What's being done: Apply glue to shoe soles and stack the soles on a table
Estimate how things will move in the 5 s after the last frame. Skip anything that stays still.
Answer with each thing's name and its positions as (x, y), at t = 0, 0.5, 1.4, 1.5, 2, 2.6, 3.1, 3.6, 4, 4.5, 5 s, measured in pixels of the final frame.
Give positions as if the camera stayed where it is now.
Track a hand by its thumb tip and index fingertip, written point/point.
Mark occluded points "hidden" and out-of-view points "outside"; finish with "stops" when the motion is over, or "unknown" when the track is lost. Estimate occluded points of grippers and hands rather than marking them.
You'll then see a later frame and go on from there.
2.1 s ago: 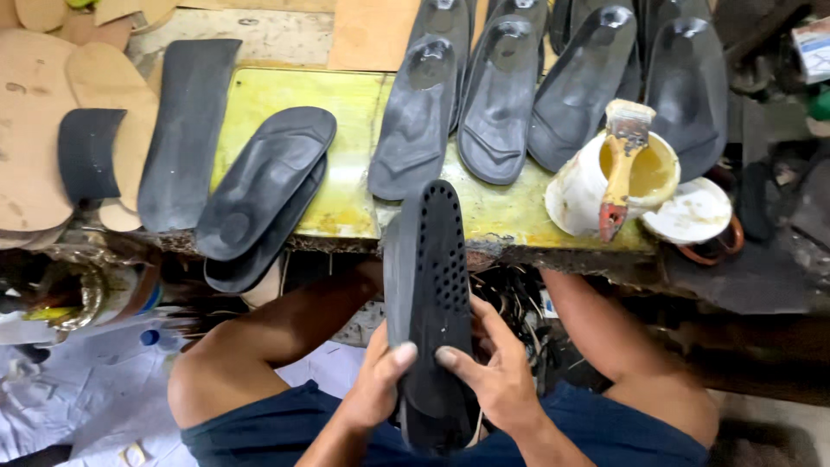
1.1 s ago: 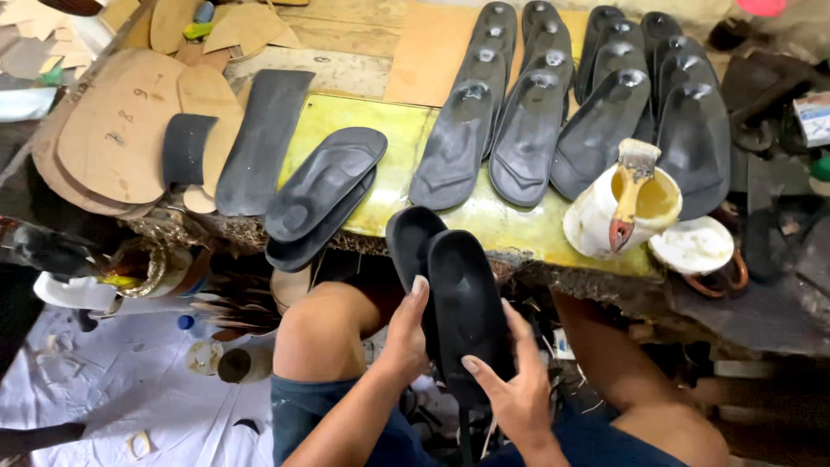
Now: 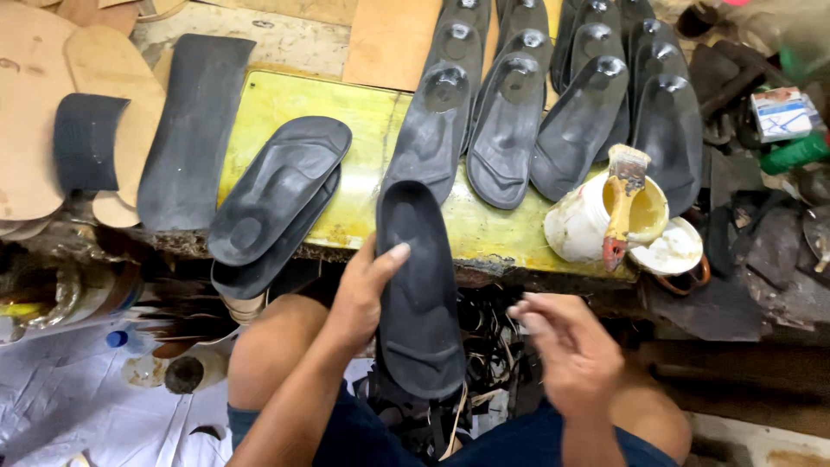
wooden-handled glue brush: (621, 208) (621, 208) (707, 131) (758, 140) (727, 186) (579, 269) (530, 275) (544, 256) (522, 311) (535, 247) (530, 280)
black contoured shoe sole: (419, 292) (297, 200) (355, 285) (422, 367) (464, 404) (483, 318) (468, 316) (472, 293) (456, 298) (461, 293) (455, 297)
left hand: (403, 248)/(411, 230) (273, 163)/(219, 119) (316, 235)/(290, 198) (400, 314)/(385, 286) (457, 350)/(497, 353) (464, 281)/(503, 282) (458, 272)/(498, 269) (460, 260)/(496, 245) (444, 248)/(487, 253) (446, 264)/(469, 229) (435, 256)/(482, 261)
right hand: (524, 319)/(520, 298) (757, 284)/(755, 267) (703, 141)/(698, 141) (748, 151)/(743, 147) (674, 222)/(685, 200) (543, 258)/(556, 247) (519, 263)/(508, 252) (523, 244)/(535, 229) (505, 296)/(490, 285) (509, 255)/(510, 250) (501, 277)/(489, 261)

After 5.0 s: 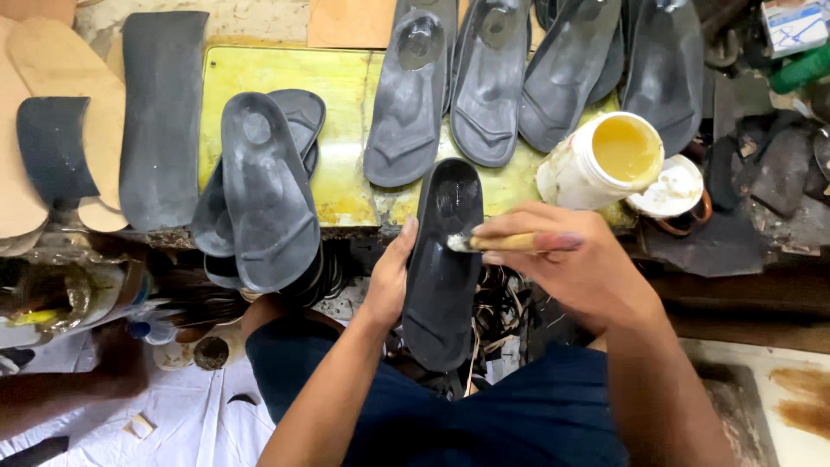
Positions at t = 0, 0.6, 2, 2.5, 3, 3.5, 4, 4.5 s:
wooden-handled glue brush: (512, 241) (651, 298) hidden (500, 278) (719, 167) (773, 180) (601, 220) (553, 236)
black contoured shoe sole: (442, 263) (373, 229) outside stops
black contoured shoe sole: (267, 192) (267, 192) (267, 192) (270, 203) (283, 205) (475, 304) (516, 286) (474, 278)
left hand: (417, 226)/(465, 226) (336, 161)/(336, 141) outside (250, 164)/(228, 147) (266, 163)/(252, 146) (417, 254)/(457, 246) (479, 242)/(496, 209) (462, 234)/(482, 204)
right hand: (480, 244)/(466, 230) (628, 258)/(618, 253) unknown

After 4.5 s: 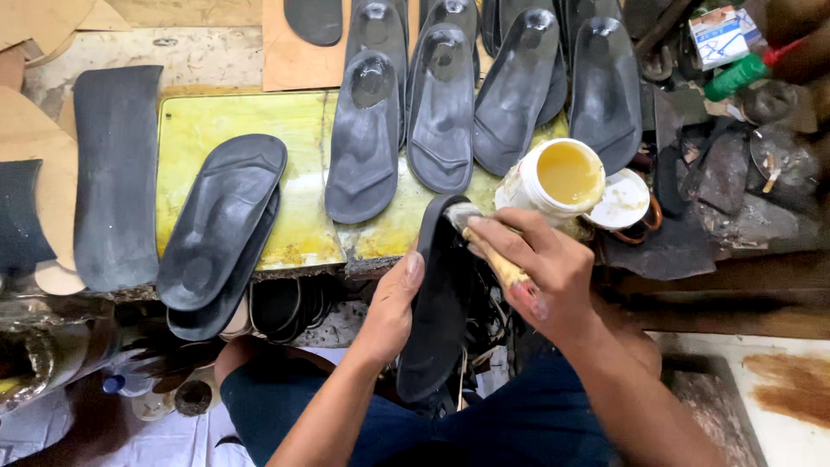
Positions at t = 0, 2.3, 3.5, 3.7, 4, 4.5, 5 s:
wooden-handled glue brush: (497, 257) (648, 300) (689, 345) (692, 324) (688, 268) (595, 178) (712, 243)
black contoured shoe sole: (434, 298) (301, 8) (296, 38) stops
black contoured shoe sole: (222, 221) (222, 221) (396, 243) (396, 235) (411, 227) (376, 332) (374, 421)
left hand: (418, 257)/(437, 226) (302, 38)/(262, 5) (370, 255)/(381, 180) (361, 257)/(302, 187) (386, 242)/(323, 185) (329, 277)/(322, 254) (363, 384)/(408, 398)
right hand: (477, 251)/(466, 235) (643, 294)/(623, 283) (660, 330)/(658, 314) (672, 315)/(670, 299) (652, 251)/(671, 227) (594, 185)/(595, 165) (670, 246)/(663, 227)

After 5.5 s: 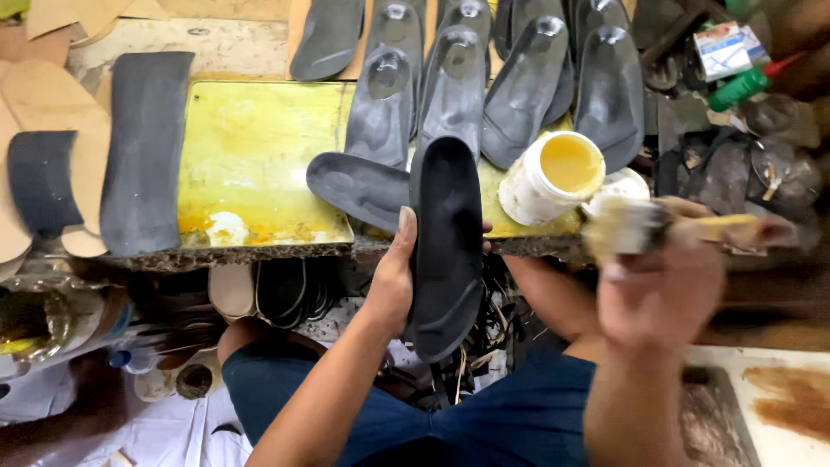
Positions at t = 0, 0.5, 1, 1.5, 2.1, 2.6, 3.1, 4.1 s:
wooden-handled glue brush: (687, 230) (517, 244) (526, 198) (525, 197) (667, 213) (489, 251) (646, 293) (609, 298)
black contoured shoe sole: (445, 249) (441, 271) (445, 262) (445, 263) (431, 272) (406, 280) (282, 44) (319, 82)
left hand: (405, 215)/(481, 224) (432, 220)/(481, 228) (427, 224)/(476, 228) (428, 215)/(470, 222) (385, 208)/(470, 237) (376, 227)/(425, 231) outside/(287, 8) (315, 142)/(288, 102)
right hand: (670, 232)/(674, 215) (486, 231)/(481, 222) (489, 204)/(490, 199) (485, 202)/(482, 184) (661, 223)/(632, 204) (481, 269)/(473, 251) (631, 290)/(619, 290) (588, 297)/(583, 281)

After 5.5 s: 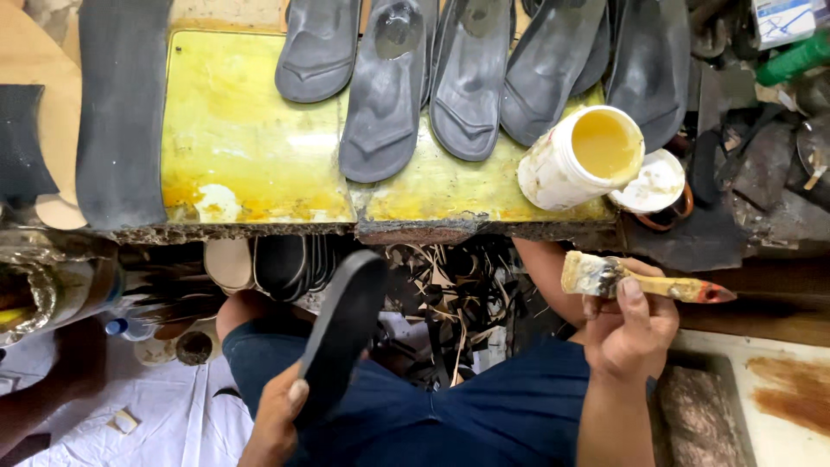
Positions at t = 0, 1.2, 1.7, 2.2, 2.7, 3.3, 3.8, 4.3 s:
wooden-handled glue brush: (645, 283) (737, 185) (564, 232) (523, 245) (554, 212) (543, 201) (629, 227) (610, 311)
black contoured shoe sole: (340, 337) (464, 289) (460, 295) (448, 292) (449, 279) (444, 274) (440, 272) (302, 123)
left hand: (314, 376)/(358, 353) (425, 280)/(460, 256) (438, 286)/(461, 240) (429, 281)/(456, 239) (423, 274)/(450, 238) (421, 267)/(444, 231) (406, 263)/(440, 233) (261, 113)/(285, 94)
right hand: (629, 282)/(619, 266) (674, 191)/(681, 169) (539, 223)/(530, 239) (497, 237)/(493, 222) (526, 209)/(523, 219) (505, 217)/(511, 201) (621, 223)/(591, 245) (597, 302)/(587, 307)

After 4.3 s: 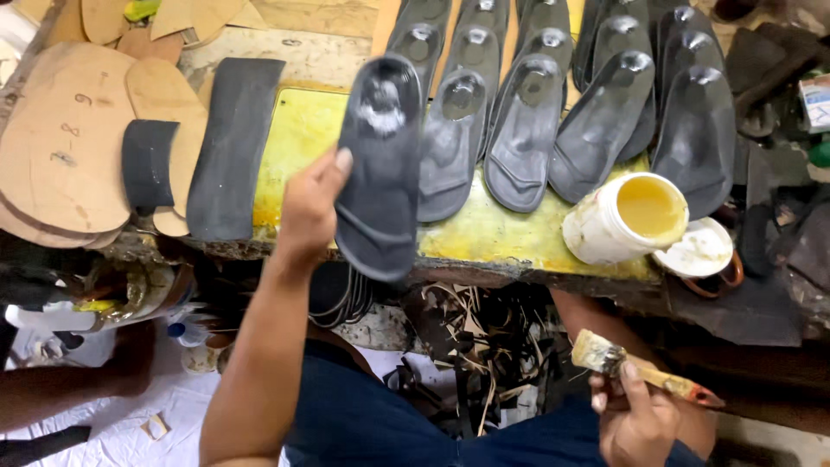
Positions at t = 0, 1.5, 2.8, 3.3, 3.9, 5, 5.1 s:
wooden-handled glue brush: (646, 371) hidden (667, 202) stops
black contoured shoe sole: (380, 169) hidden hidden (391, 147) stops
pair of black shoe soles: hidden hidden (829, 422) (442, 374) (463, 236) (446, 324) (460, 350)
right hand: (634, 362)/(623, 366) outside (733, 455)/(752, 452) (495, 423)/(514, 388) (531, 260)/(515, 253) (534, 306)/(495, 284) (534, 298)/(493, 269)

